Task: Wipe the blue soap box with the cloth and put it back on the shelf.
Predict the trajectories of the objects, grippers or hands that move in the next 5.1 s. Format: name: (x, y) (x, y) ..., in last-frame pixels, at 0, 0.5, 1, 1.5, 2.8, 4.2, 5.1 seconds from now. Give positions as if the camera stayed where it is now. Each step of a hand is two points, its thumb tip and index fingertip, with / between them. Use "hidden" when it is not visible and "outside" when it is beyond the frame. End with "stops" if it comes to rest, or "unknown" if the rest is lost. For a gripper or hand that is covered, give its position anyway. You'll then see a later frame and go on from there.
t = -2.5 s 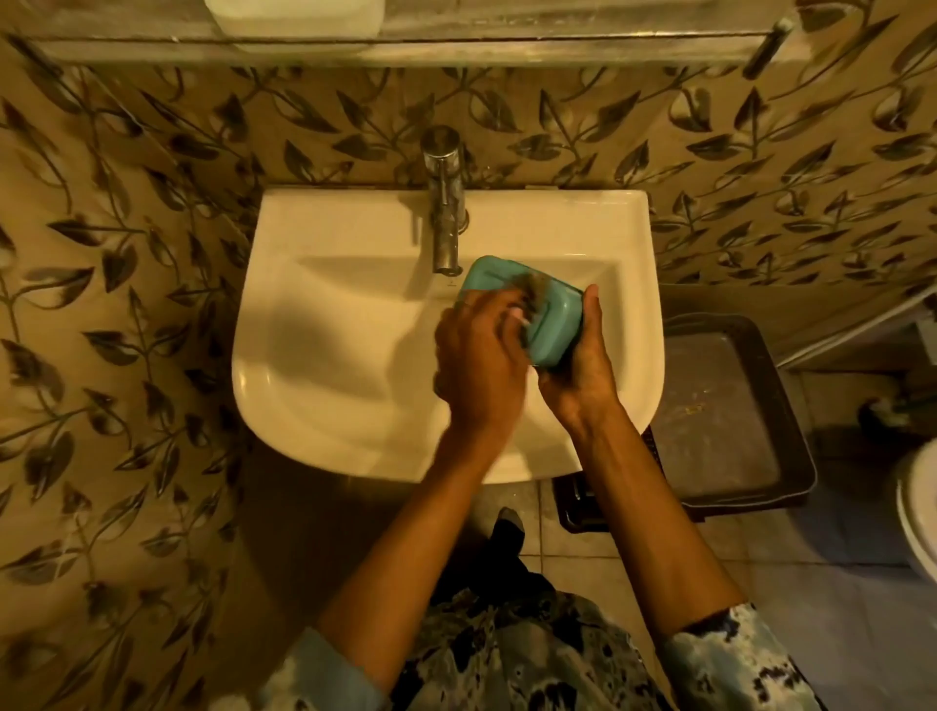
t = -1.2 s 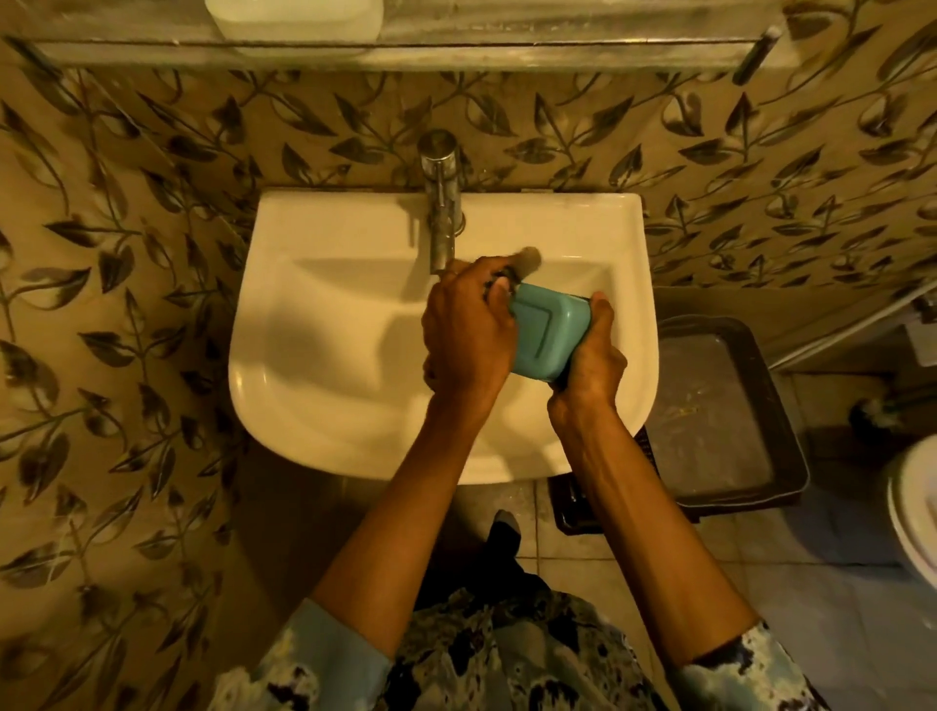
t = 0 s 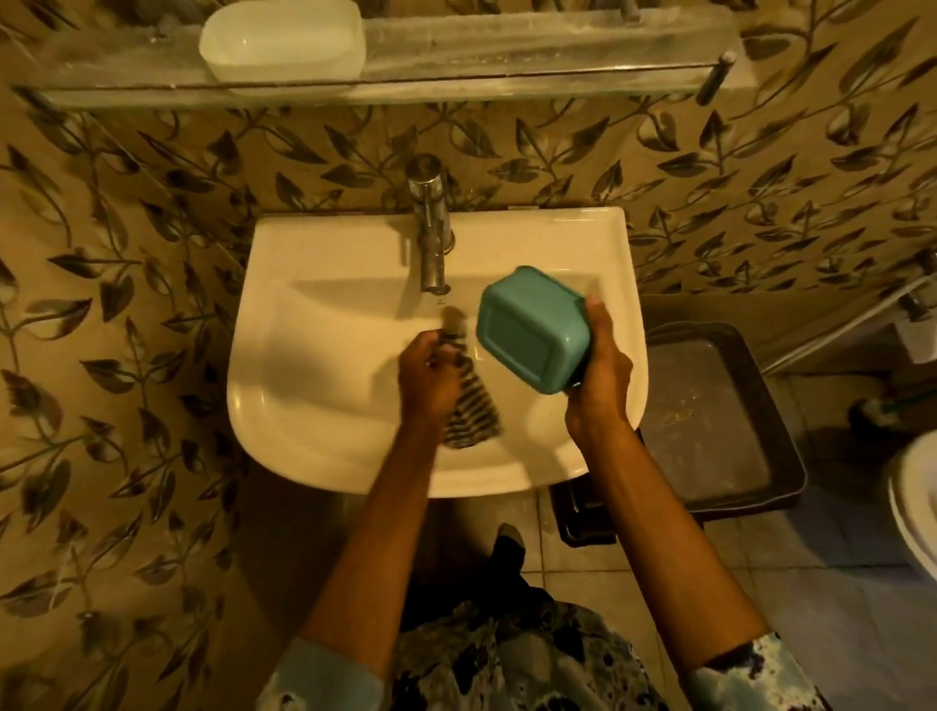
teal blue plastic soap box: (534, 328) (501, 340) (526, 340) (507, 339) (524, 365) (553, 394) (526, 360)
checkered cloth: (467, 393) (431, 384) (453, 341) (510, 385) (496, 332) (504, 374) (501, 387)
left hand: (446, 351)/(457, 339) (410, 340)/(433, 337) (500, 319)/(466, 285) (548, 373)/(569, 354) (508, 323)/(487, 309) (469, 422)/(498, 391) (513, 361)/(536, 355)
right hand: (582, 301)/(554, 314) (495, 406)/(536, 302) (496, 386)/(570, 278) (495, 392)/(546, 304) (492, 400)/(545, 320) (559, 449)/(560, 306) (491, 423)/(538, 287)

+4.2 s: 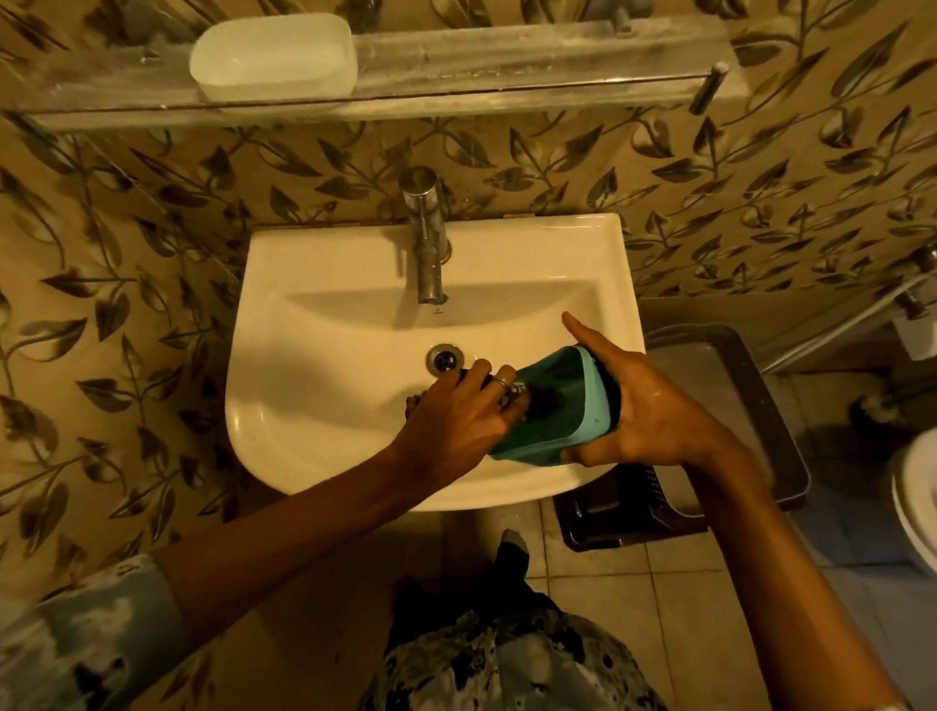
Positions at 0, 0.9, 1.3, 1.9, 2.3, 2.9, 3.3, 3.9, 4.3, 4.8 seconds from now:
teal blue plastic soap box: (555, 406) (527, 374) (534, 399) (543, 403) (521, 328) (464, 44) outside (468, 24) (464, 27) (464, 31)
checkered cloth: (505, 391) (503, 411) (444, 356) (359, 225) (322, 233) stops
left hand: (471, 435)/(499, 403) (514, 375)/(537, 367) (417, 355)/(450, 351) (346, 233)/(333, 222) (373, 273)/(372, 248) (387, 70)/outside outside (419, 40)/(405, 22) (413, 64)/(391, 2) (346, 321)/(337, 302)
right hand: (562, 462)/(560, 317) (493, 437)/(537, 300) (531, 446)/(574, 324) (542, 446)/(582, 334) (522, 368)/(556, 272) (470, 59)/outside (475, 0)/outside (507, 52)/(524, 8) (501, 72)/(516, 18) (569, 242)/(603, 161)

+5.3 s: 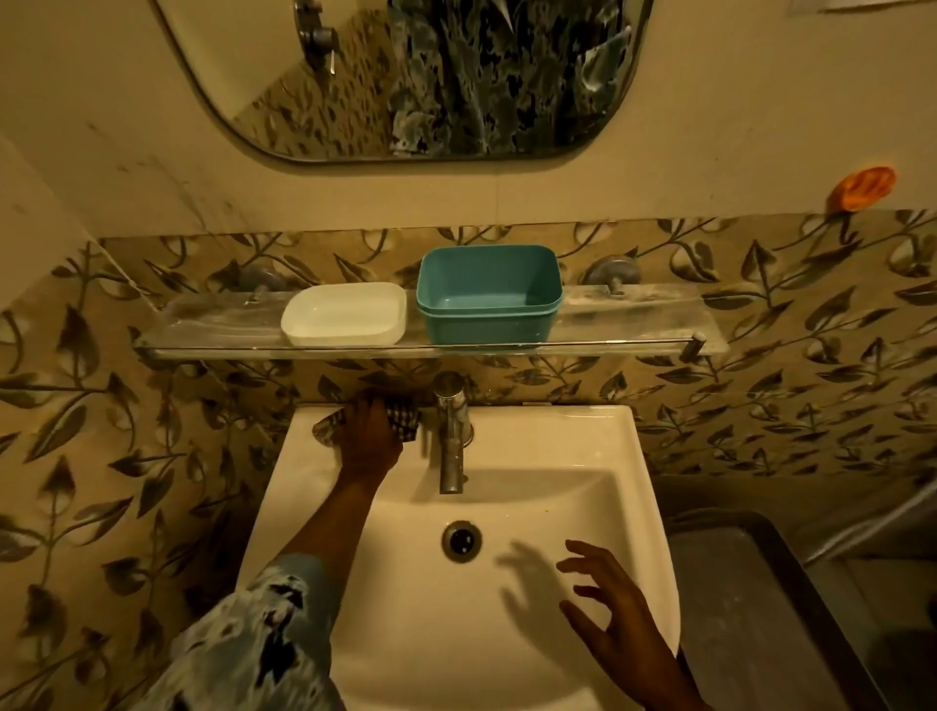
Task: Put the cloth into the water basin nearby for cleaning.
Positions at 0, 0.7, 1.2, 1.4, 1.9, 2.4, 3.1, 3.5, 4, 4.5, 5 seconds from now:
checkered cloth: (373, 422) (410, 557) (407, 684) outside outside outside outside outside outside outside (831, 630)
left hand: (395, 432)/(380, 396) (415, 507)/(414, 476) (481, 562)/(473, 530) (507, 576)/(502, 536) (687, 654)/(681, 670) (824, 620)/(828, 659) outside (935, 629)/outside (800, 571)/(803, 557) (798, 525)/(794, 528) (704, 589)/(695, 592)
right hand: (560, 603)/(555, 569) (465, 560)/(480, 493) (523, 525)/(516, 533) (574, 553)/(568, 578) (721, 669)/outside outside/(790, 706) outside outside outside (936, 655)/outside outside

